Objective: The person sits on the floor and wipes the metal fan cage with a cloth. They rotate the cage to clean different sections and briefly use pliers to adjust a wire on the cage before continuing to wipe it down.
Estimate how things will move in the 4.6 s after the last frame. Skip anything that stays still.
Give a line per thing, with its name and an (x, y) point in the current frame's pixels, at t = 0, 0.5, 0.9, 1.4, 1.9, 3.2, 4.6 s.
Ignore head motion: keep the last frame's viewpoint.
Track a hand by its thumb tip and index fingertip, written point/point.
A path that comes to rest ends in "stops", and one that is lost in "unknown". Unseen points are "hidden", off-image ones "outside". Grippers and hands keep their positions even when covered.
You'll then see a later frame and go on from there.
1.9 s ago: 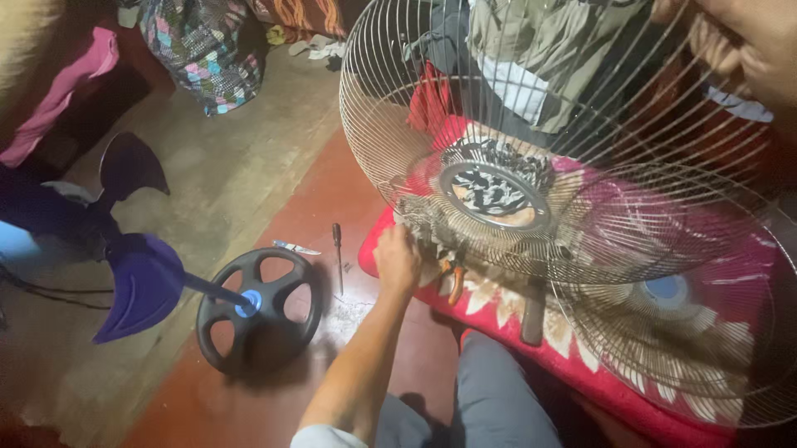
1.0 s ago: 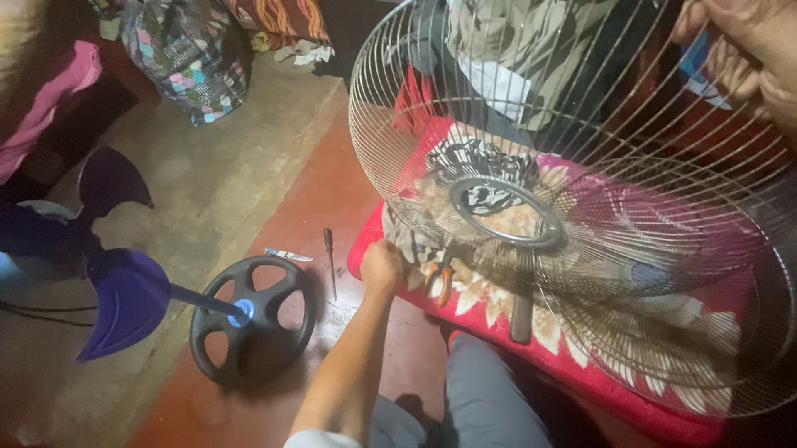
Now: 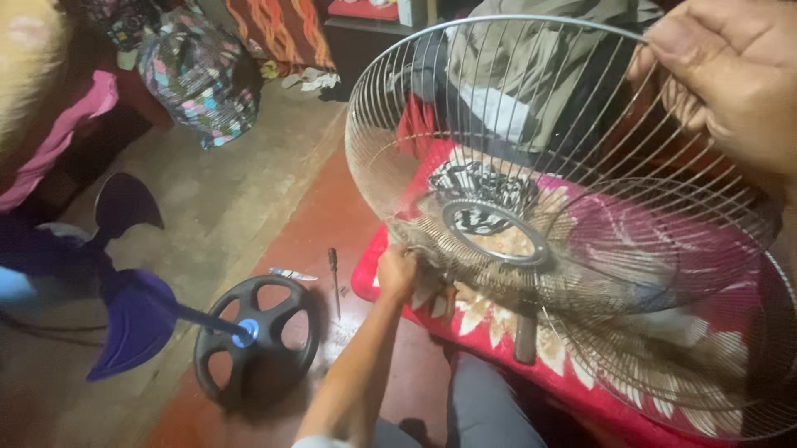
wire fan cage with open center ring: (542, 180) (465, 213) (375, 331) (354, 392) outside (336, 417) (339, 424)
grey-beige cleaning cloth: (421, 261) (314, 308) outside outside outside (186, 435) (218, 381)
left hand: (413, 253)/(410, 248) (269, 274)/(285, 257) (223, 405)/(214, 349) outside/(174, 414) (126, 431)/(125, 330) outside/(193, 435) (260, 437)/(218, 393)
right hand: (669, 27)/(646, 74) (533, 35)/(523, 77) (352, 153)/(365, 185) (268, 230)/(298, 251) (218, 320)/(224, 319) (230, 276)/(243, 263) (236, 273)/(249, 259)

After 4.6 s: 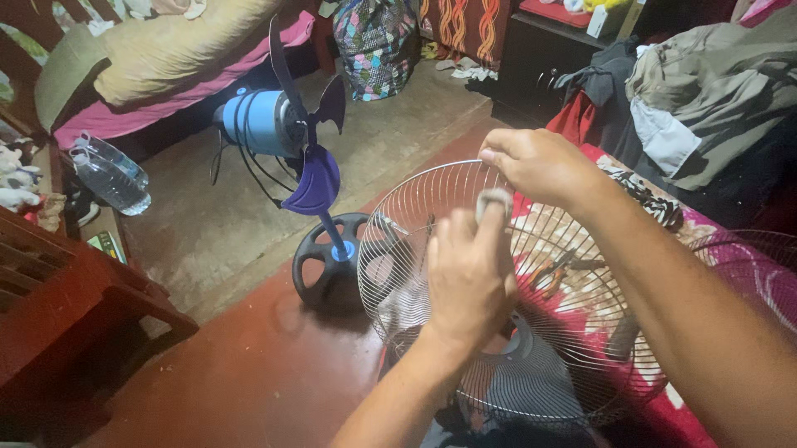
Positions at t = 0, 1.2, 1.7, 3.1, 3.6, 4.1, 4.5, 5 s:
grey-beige cleaning cloth: (493, 204) (489, 228) (491, 232) (518, 207) (516, 221) (503, 263) (523, 214) (497, 236)
left hand: (497, 257)/(499, 208) (501, 265)/(500, 234) (498, 282)/(497, 235) (531, 252)/(522, 211) (524, 261)/(523, 225) (501, 316)/(510, 267) (514, 264)/(527, 220) (492, 284)/(504, 240)

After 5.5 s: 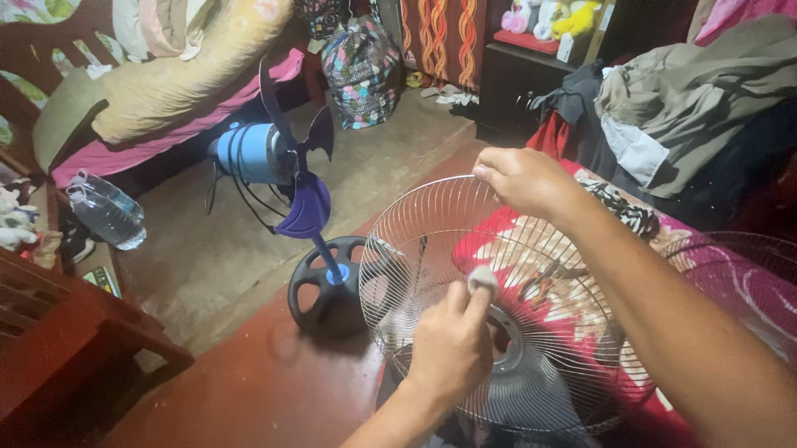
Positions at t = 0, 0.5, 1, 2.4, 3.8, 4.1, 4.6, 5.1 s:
grey-beige cleaning cloth: (482, 280) (421, 292) (413, 312) (453, 370) (504, 226) (498, 258) (474, 347) (502, 254)
left hand: (488, 328)/(488, 285) (424, 186)/(429, 146) (385, 198)/(386, 165) (502, 238)/(501, 203) (510, 270)/(510, 221) (500, 301)/(505, 263) (523, 228)/(534, 203) (504, 303)/(505, 256)
right hand: (476, 170)/(479, 175) (480, 177)/(482, 183) (510, 169)/(514, 173) (507, 169)/(510, 172) (509, 169)/(508, 173) (510, 171)/(509, 175) (520, 161)/(511, 180) (504, 176)/(501, 181)

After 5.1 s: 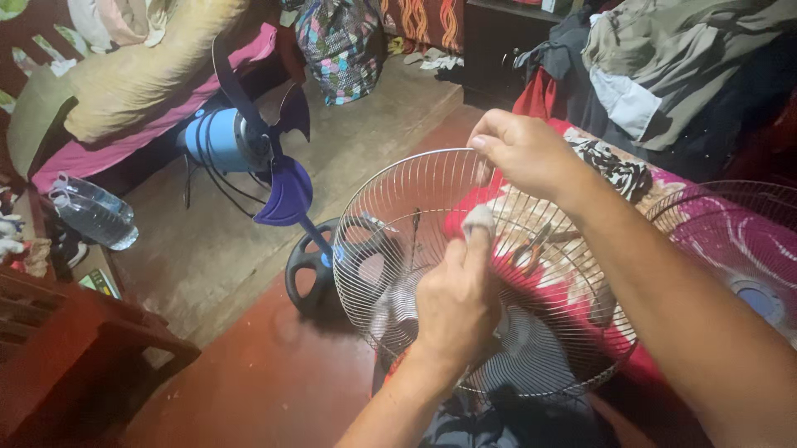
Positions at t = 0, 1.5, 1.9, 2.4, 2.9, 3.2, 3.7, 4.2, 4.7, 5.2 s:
wire fan cage with open center ring: (488, 274) (497, 275) (487, 271) (485, 267) (492, 268) (495, 268) (496, 268) (509, 270) stops
grey-beige cleaning cloth: (478, 223) (512, 163) (489, 236) (493, 261) (524, 225) (532, 202) (540, 172) (507, 262) (495, 342) (467, 299)
left hand: (485, 271)/(481, 224) (519, 204)/(522, 172) (491, 281)/(490, 239) (489, 310)/(493, 266) (527, 264)/(524, 214) (536, 254)/(537, 205) (552, 213)/(553, 191) (519, 334)/(513, 258) (508, 253)/(518, 208) (457, 212)/(464, 186)
right hand: (478, 143)/(476, 148) (496, 124)/(487, 145) (490, 124)/(486, 145) (494, 123)/(488, 142) (502, 121)/(497, 139) (504, 123)/(496, 140) (508, 107)/(489, 140) (518, 111)/(503, 139) (505, 122)/(497, 142) (502, 144)/(499, 147)

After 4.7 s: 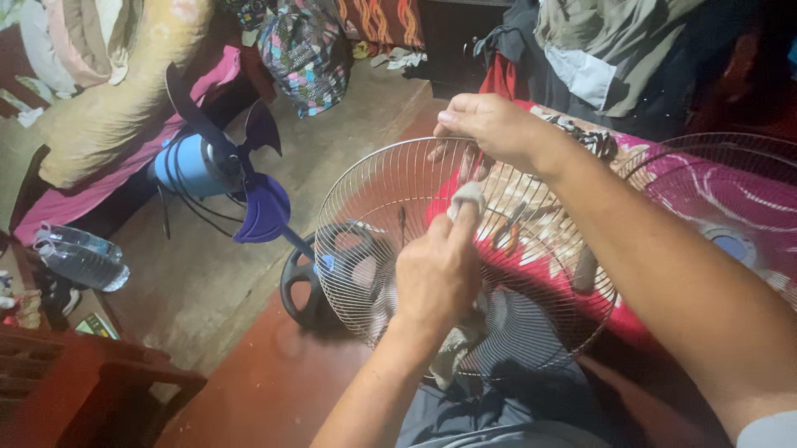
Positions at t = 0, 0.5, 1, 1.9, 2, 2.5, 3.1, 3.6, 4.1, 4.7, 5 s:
wire fan cage with open center ring: (468, 259) (466, 259) (456, 256) (452, 253) (448, 255) (449, 256) (451, 260) (451, 255) (452, 256) (462, 254) (454, 257)
grey-beige cleaning cloth: (458, 333) (424, 295) (381, 258) (390, 184) (388, 193) (397, 303) (404, 308) (407, 299) (407, 318) (437, 240) (418, 213)
left hand: (463, 244)/(465, 200) (404, 211)/(406, 185) (357, 155)/(364, 125) (396, 220)/(394, 188) (395, 225)/(392, 190) (400, 186)/(410, 164) (431, 193)/(428, 164) (443, 166)/(439, 147) (432, 216)/(433, 180) (449, 272)/(450, 243) (425, 250)/(426, 215)
right hand: (445, 118)/(443, 137) (443, 139)/(442, 142) (573, 181)/(560, 205) (459, 131)/(475, 153) (453, 132)/(467, 150) (456, 133)/(472, 155) (462, 129)/(474, 144) (468, 129)/(474, 139) (466, 132)/(477, 142) (488, 106)/(490, 139) (470, 114)/(480, 136)

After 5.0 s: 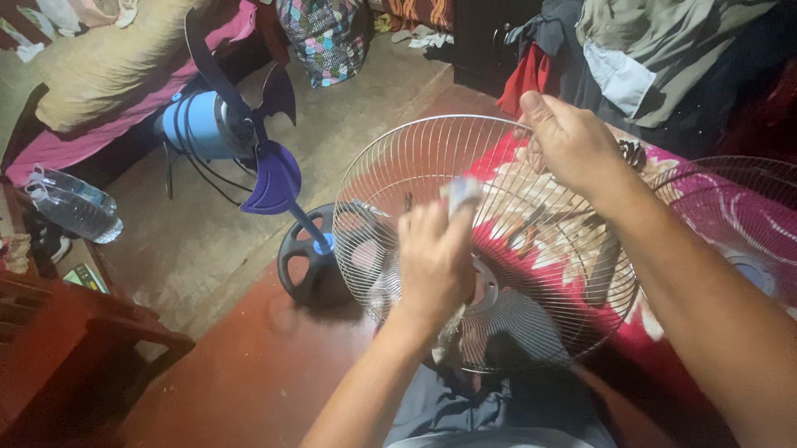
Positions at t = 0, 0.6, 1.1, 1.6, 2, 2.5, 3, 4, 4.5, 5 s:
wire fan cage with open center ring: (488, 246) (482, 238) (447, 247) (446, 244) (447, 248) (458, 249) (454, 249) stops
grey-beige cleaning cloth: (461, 197) (445, 288) (422, 294) (422, 269) (423, 276) (429, 278) (435, 281) (435, 306) (445, 303) (430, 304)
left hand: (463, 237)/(471, 199) (429, 278)/(428, 232) (433, 196)/(434, 156) (413, 248)/(417, 208) (423, 230)/(422, 190) (437, 165)/(431, 131) (428, 211)/(437, 169) (464, 170)/(466, 136) (445, 287)/(447, 255) (425, 230)/(424, 192)
right hand: (529, 94)/(530, 120) (485, 97)/(491, 119) (409, 110)/(420, 122) (408, 119)/(421, 140) (417, 101)/(424, 126) (423, 91)/(426, 122) (428, 89)/(426, 124) (429, 62)/(420, 122) (425, 78)/(422, 120) (416, 107)/(428, 124)

